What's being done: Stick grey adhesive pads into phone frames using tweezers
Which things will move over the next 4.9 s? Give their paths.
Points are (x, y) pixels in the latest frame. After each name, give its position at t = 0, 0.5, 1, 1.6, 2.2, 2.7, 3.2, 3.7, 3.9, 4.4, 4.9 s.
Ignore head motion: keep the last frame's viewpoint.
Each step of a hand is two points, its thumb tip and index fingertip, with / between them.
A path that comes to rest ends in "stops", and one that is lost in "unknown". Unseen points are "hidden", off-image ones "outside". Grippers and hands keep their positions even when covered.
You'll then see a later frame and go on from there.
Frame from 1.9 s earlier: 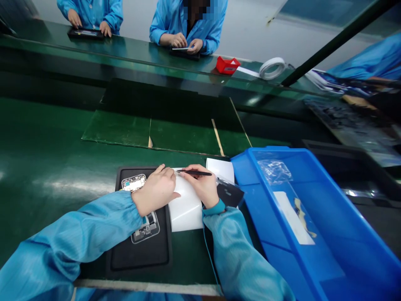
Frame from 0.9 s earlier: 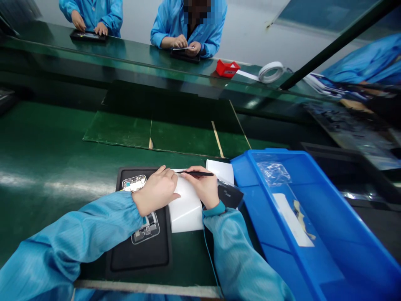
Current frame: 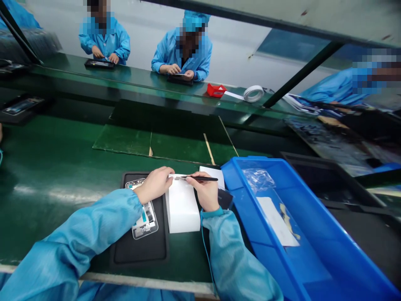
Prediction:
black tweezers: (202, 178) (202, 180) (200, 182) (206, 181) (166, 190) (160, 191) stops
white backing sheet: (183, 204) (182, 206) (182, 205) (183, 194) stops
grey adhesive pad: (177, 178) (178, 182) (177, 182) (185, 178) (144, 195) (139, 193) stops
left hand: (171, 176)/(174, 175) (175, 180)/(175, 180) (174, 179)/(174, 180) (147, 171)/(147, 172) (138, 181)/(142, 179) (127, 195)/(132, 189) stops
right hand: (187, 178)/(192, 176) (185, 180)/(191, 178) (184, 182)/(189, 179) (188, 179)/(194, 178) (146, 194)/(155, 192) (142, 192)/(149, 192) stops

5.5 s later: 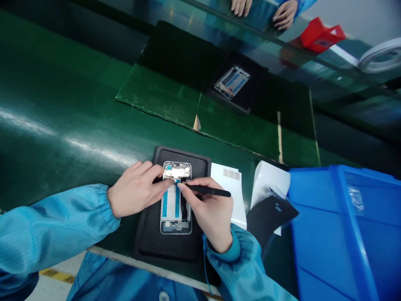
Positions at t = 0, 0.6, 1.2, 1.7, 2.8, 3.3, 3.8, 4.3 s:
black tweezers: (207, 190) (213, 190) (212, 187) (236, 188) (222, 182) outside (268, 178) (259, 179)
black tray with phone frame: (174, 205) (178, 209) (187, 227) (171, 248) hidden hidden hidden hidden
black tray with phone frame: (234, 83) (234, 83) (234, 83) (234, 83) (237, 72) (164, 136) (164, 205) (161, 202)
white backing sheet: (230, 189) (230, 189) (230, 189) (230, 189) (230, 189) (230, 189) (230, 189) (224, 204)
left hand: (165, 186)/(170, 180) (164, 188)/(172, 180) (159, 196)/(167, 188) (127, 174)/(130, 154) (204, 76)/(198, 77) (154, 96)/(152, 91) (212, 159)/(215, 147) (214, 184)/(214, 169)
right hand: (181, 184)/(188, 184) (187, 182)/(193, 181) (191, 181)/(195, 180) (215, 178)/(217, 175) (209, 175)/(208, 173) outside (249, 173)/(246, 169) (242, 174)/(239, 171)

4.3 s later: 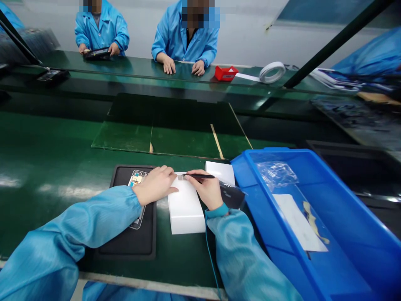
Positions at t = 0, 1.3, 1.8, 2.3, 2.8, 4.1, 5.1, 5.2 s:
black tweezers: (199, 176) (208, 180) (205, 182) (208, 181) (208, 178) (166, 192) stops
black tray with phone frame: (130, 211) (130, 211) (130, 211) (130, 211) (131, 210) (143, 218) stops
white backing sheet: (186, 204) (185, 204) (185, 204) (185, 192) stops
grey adhesive pad: (180, 177) (181, 179) (180, 182) (180, 180) (181, 178) (145, 192) stops
left hand: (175, 190)/(173, 178) (179, 186)/(179, 174) (175, 178)/(175, 180) (165, 175)/(165, 169) (119, 202)/(124, 185) (138, 221)/(137, 210) (137, 211)/(137, 204) (137, 211)/(137, 204)
right hand: (187, 176)/(188, 174) (191, 179)/(194, 177) (188, 182)/(191, 179) (191, 180)/(193, 179) (189, 177)/(193, 175) (149, 193)/(153, 192) stops

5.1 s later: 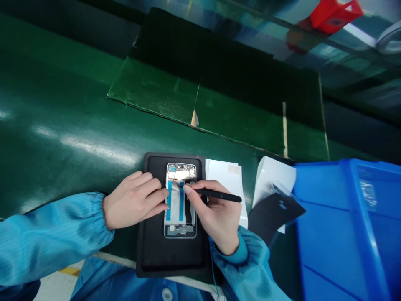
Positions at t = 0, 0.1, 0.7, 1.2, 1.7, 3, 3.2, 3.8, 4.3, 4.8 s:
black tweezers: (216, 194) (216, 194) (215, 194) (214, 196) (214, 195) (218, 195) (217, 195) (218, 194) (230, 189) (232, 184)
black tray with phone frame: (174, 212) (174, 212) (174, 213) (174, 213) (174, 213) (175, 215) (175, 216) (175, 215) (177, 221) (112, 193)
left hand: (168, 205)/(166, 194) (168, 205)/(166, 194) (168, 204)/(165, 193) (169, 206)/(170, 185) (169, 208)/(172, 184) (167, 206)/(175, 190) (168, 207)/(174, 187) (167, 206)/(174, 185) (156, 186)/(153, 180) (94, 158)/(86, 163)
right hand: (188, 186)/(192, 187) (188, 187)/(192, 187) (188, 187)/(191, 188) (188, 187)/(192, 188) (188, 187)/(191, 188) (191, 186)/(196, 185) (192, 186)/(196, 185) (192, 185)/(196, 184) (202, 181)/(207, 180) (211, 177)/(212, 173)

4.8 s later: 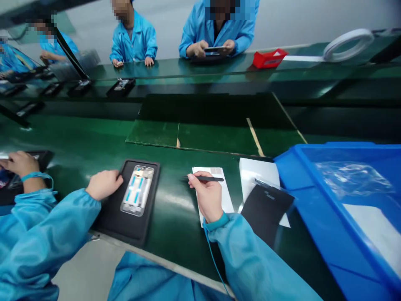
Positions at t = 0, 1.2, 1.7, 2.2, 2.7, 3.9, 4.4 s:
black tweezers: (207, 179) (227, 180) (225, 182) (226, 185) (221, 176) (218, 173) (221, 173)
black tray with phone frame: (130, 199) hidden hidden hidden (88, 168) stops
white backing sheet: (216, 192) (216, 192) (216, 192) (204, 191) (204, 185) stops
right hand: (190, 175)/(194, 175) (217, 175)/(213, 170) (216, 179)/(214, 173) (216, 177)/(216, 174) (214, 175)/(213, 172) (217, 173)/(216, 170) (221, 173)/(218, 169)

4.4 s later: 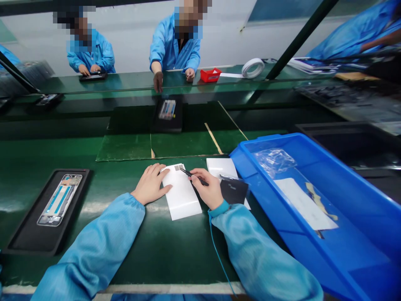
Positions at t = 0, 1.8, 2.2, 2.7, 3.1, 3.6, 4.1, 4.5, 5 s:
black tweezers: (194, 176) (199, 173) (199, 167) (194, 167) (193, 167) (194, 167) (192, 166) (196, 166) (199, 169)
black tray with phone frame: (168, 113) hidden (140, 211) (143, 216) stops
right hand: (193, 177)/(190, 173) (193, 172)/(190, 168) (190, 168)/(189, 166) (185, 168)/(185, 166) (185, 167)/(184, 165) (185, 167)/(184, 165) (185, 166)/(184, 165) (187, 166)/(186, 165) (188, 171)/(188, 168)

